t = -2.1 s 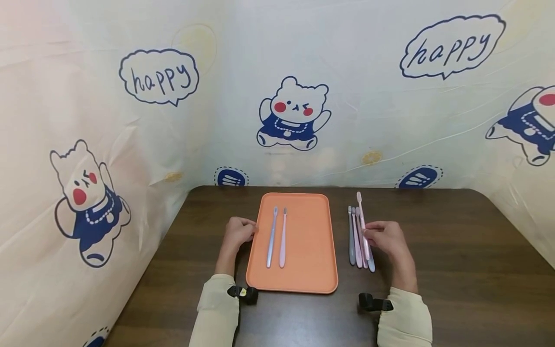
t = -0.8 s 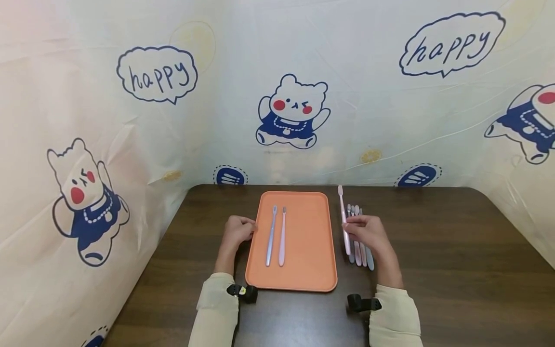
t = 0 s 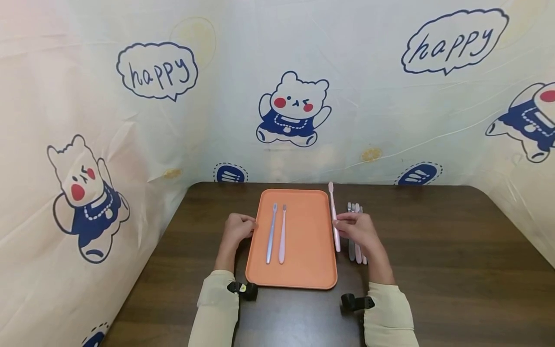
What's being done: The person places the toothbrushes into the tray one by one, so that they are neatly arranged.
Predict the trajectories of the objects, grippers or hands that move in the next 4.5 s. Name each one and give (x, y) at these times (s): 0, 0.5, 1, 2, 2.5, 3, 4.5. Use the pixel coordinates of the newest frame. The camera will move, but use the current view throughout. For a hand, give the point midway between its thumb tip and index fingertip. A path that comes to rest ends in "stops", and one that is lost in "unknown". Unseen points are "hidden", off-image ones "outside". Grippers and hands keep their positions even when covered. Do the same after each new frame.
slim pink toothbrush: (335, 217) (329, 217) (324, 217) (313, 219) (310, 219) (306, 221) (298, 226)
right hand: (327, 222) (322, 221) (317, 221) (306, 222) (303, 223) (299, 224) (291, 231)

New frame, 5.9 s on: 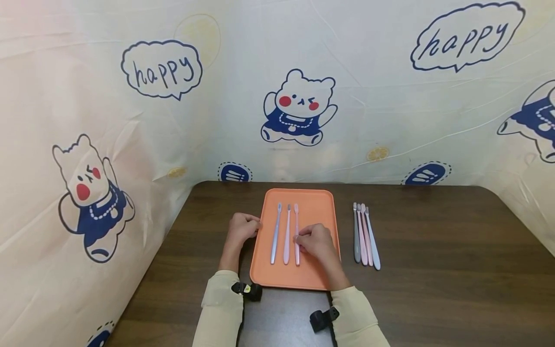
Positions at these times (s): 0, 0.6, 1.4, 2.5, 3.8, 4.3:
right hand: (288, 238) (287, 239) (297, 232) (310, 226) (339, 223) (360, 224)

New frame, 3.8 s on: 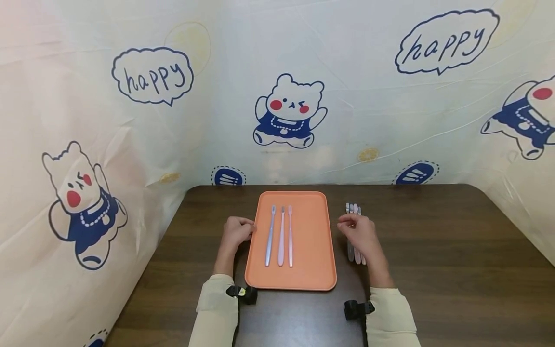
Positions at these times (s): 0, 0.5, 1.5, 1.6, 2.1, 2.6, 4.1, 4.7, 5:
light blue wide-handled toothbrush: (365, 237) (365, 237) (367, 236) (367, 235) (368, 235) (370, 235) (352, 223) (334, 220) (331, 222)
right hand: (332, 223) (353, 224) (363, 241) (363, 240) (362, 241) (363, 241) (345, 226) (327, 223) (322, 224)

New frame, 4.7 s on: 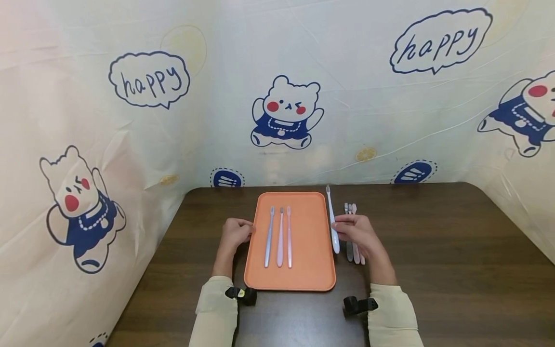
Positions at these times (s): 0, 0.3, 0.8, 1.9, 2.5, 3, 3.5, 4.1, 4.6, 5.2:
light blue wide-handled toothbrush: (332, 220) (329, 222) (325, 222) (313, 222) (305, 228) (303, 231) (299, 234) stops
right hand: (325, 223) (321, 225) (317, 226) (307, 226) (297, 231) (295, 234) (292, 237) stops

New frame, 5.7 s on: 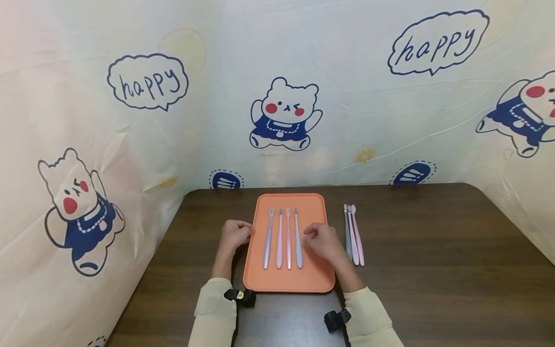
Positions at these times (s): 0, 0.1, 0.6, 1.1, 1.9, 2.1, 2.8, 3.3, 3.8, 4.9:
right hand: (296, 237) (297, 237) (307, 231) (325, 228) (351, 230) (352, 233) stops

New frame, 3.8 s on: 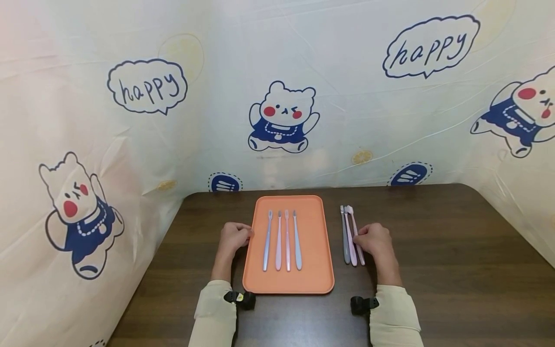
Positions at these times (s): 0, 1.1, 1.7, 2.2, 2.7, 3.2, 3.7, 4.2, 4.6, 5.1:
pale pink toothbrush: (356, 235) (359, 232) (359, 228) (354, 228) (346, 228) (340, 228) (335, 228) (332, 228) (330, 228) (326, 229)
right hand: (350, 240) (352, 237) (351, 233) (347, 232) (339, 232) (333, 232) (328, 232) (324, 233) (322, 233) (318, 234)

